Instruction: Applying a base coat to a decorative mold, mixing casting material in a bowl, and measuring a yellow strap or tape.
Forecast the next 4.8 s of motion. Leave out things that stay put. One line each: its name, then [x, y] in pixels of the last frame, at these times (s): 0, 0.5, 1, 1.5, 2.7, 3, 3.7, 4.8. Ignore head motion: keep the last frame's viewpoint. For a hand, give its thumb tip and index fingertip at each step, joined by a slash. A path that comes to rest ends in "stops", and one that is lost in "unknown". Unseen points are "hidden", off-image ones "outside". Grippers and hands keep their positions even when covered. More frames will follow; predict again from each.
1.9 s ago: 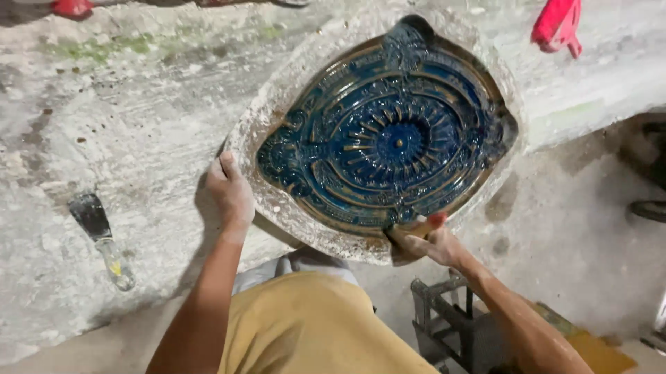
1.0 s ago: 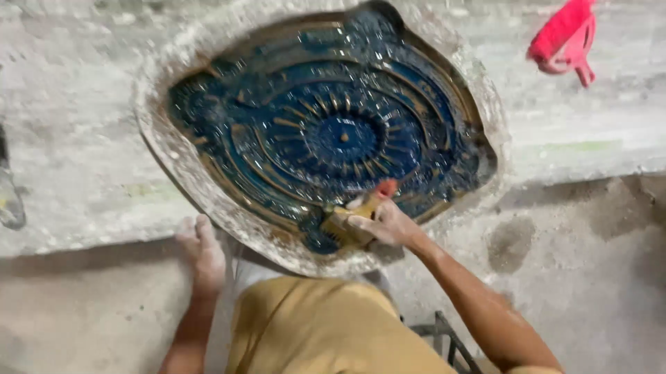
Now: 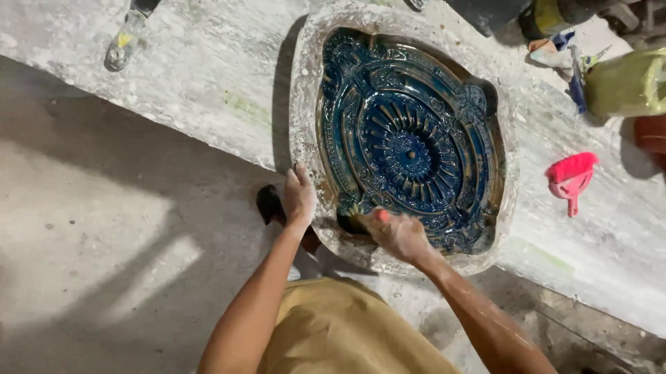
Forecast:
ornate blue oval mold: [404, 145] [405, 152] [400, 150] [405, 154] [404, 153] [405, 154] [401, 158] [398, 158]
wide paintbrush with red-tipped handle: [371, 218] [380, 208] [457, 244] [479, 253] [505, 213] [491, 250] [506, 224] [501, 247]
left hand: [303, 164]/[301, 173] [305, 167]/[305, 175] [298, 170]/[299, 179] [300, 172]/[296, 177] [302, 179]/[300, 186] [302, 179]/[297, 187] [301, 185]/[300, 192] [299, 186]/[299, 195]
right hand: [368, 228]/[359, 215] [379, 216]/[379, 200] [444, 249]/[453, 239] [468, 261]/[454, 249] [495, 218]/[495, 213] [486, 256]/[485, 254] [500, 247]/[517, 250] [493, 240]/[494, 241]

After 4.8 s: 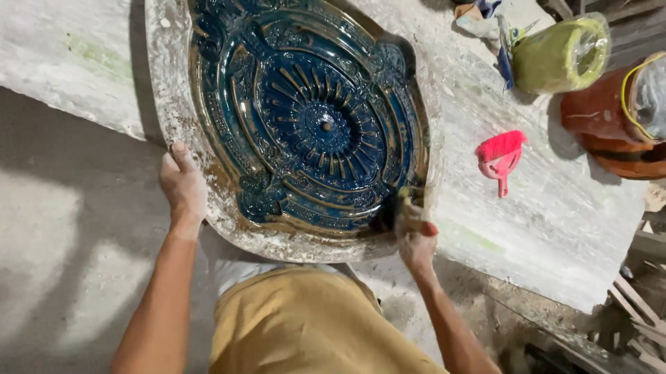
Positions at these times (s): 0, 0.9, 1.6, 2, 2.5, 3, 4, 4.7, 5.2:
ornate blue oval mold: [307, 114] [303, 108] [308, 99] [313, 106] [311, 105] [310, 101] [307, 104] [302, 98] [310, 109]
wide paintbrush with red-tipped handle: [415, 216] [412, 180] [419, 161] [410, 60] [422, 143] [453, 162] [442, 138] [423, 61] [391, 50]
left hand: [179, 138]/[188, 152] [179, 144]/[188, 151] [177, 133]/[184, 138] [182, 137]/[184, 143] [185, 142]/[172, 154] [191, 155]/[189, 166] [191, 165]/[187, 171] [184, 161]/[175, 173] [193, 166]/[191, 173]
right hand: [408, 208]/[409, 210] [404, 178]/[409, 169] [415, 166]/[420, 158] [407, 71]/[420, 43] [415, 148]/[423, 137] [442, 157]/[447, 151] [440, 145]/[443, 135] [421, 65]/[422, 59] [393, 64]/[392, 38]

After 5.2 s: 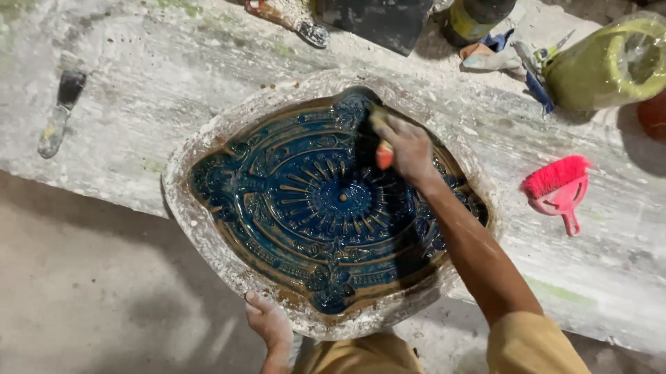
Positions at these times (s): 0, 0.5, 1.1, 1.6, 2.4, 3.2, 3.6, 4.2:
ornate blue oval mold: [334, 201] [339, 202] [348, 205] [346, 191] [349, 184] [342, 198] [346, 192] [346, 189]
wide paintbrush with red-tipped handle: [381, 133] [431, 144] [400, 123] [359, 133] [329, 101] [309, 124] [216, 198] [221, 194]
left hand: [251, 295]/[254, 294] [262, 289]/[273, 290] [270, 290]/[275, 288] [181, 245]/[192, 239] [160, 201]/[182, 208] [149, 180]/[172, 194] [157, 184]/[176, 198] [169, 187]/[186, 197]
right hand: [389, 142]/[377, 124] [425, 145]/[421, 131] [384, 117]/[390, 120] [362, 130]/[366, 120] [313, 104]/[323, 99] [306, 122]/[313, 117] [214, 210]/[211, 204] [219, 192]/[218, 189]

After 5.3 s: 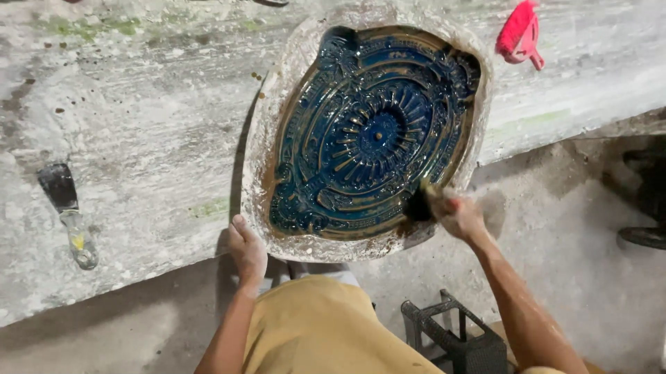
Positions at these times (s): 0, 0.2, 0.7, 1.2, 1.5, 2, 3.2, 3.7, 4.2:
ornate blue oval mold: [371, 133] [377, 131] [389, 132] [386, 140] [388, 137] [393, 130] [389, 134] stops
wide paintbrush with red-tipped handle: [439, 196] [451, 194] [375, 40] [374, 27] [390, 42] [403, 28] [417, 34] [403, 28] [419, 42]
left hand: [239, 216]/[251, 225] [238, 207]/[250, 215] [239, 180]/[243, 196] [226, 173]/[238, 192] [230, 167]/[239, 189] [240, 164]/[245, 179] [240, 167]/[248, 188] stops
right hand: [440, 208]/[439, 204] [444, 193]/[443, 181] [369, 42]/[371, 37] [375, 34]/[375, 25] [381, 53]/[379, 42] [397, 30]/[396, 27] [404, 40]/[408, 40] [384, 50]/[396, 62] [404, 55]/[407, 56]

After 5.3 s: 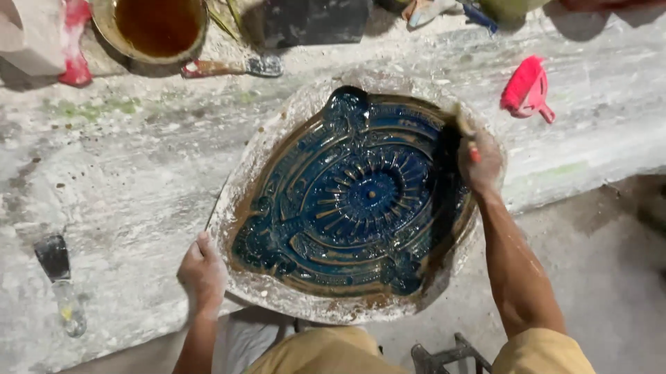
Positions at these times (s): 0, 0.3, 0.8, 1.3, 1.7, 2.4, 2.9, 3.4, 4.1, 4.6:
wide paintbrush with red-tipped handle: [467, 135] [499, 190] [510, 169] [411, 290] [460, 235] [311, 254] [313, 266] [298, 250] [427, 258] [305, 258]
left hand: [205, 237]/[213, 243] [206, 234]/[212, 248] [207, 237]/[215, 256] [209, 238]/[215, 256] [213, 242]/[221, 259] [211, 242]/[220, 256] [214, 240]/[223, 249] stops
right hand: [471, 142]/[471, 139] [494, 192]/[495, 189] [493, 176]/[493, 165] [407, 297]/[412, 306] [454, 236]/[454, 237] [308, 261]/[309, 249] [323, 277]/[317, 271] [298, 259]/[299, 251] [435, 265]/[430, 259] [302, 262]/[305, 252]

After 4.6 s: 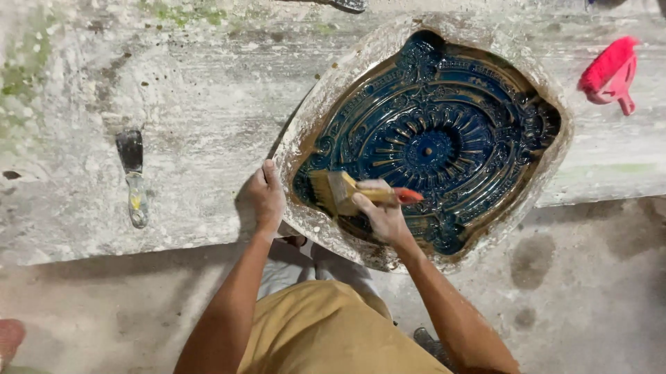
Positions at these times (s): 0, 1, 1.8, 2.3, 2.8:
wide paintbrush with red-tipped handle: [360, 194] [510, 94] [544, 122] [531, 145] [450, 148]
right hand: [358, 197]/[360, 189] [506, 91]/[510, 89] [536, 113]/[530, 127] [524, 143]/[527, 140] [437, 156]/[439, 152]

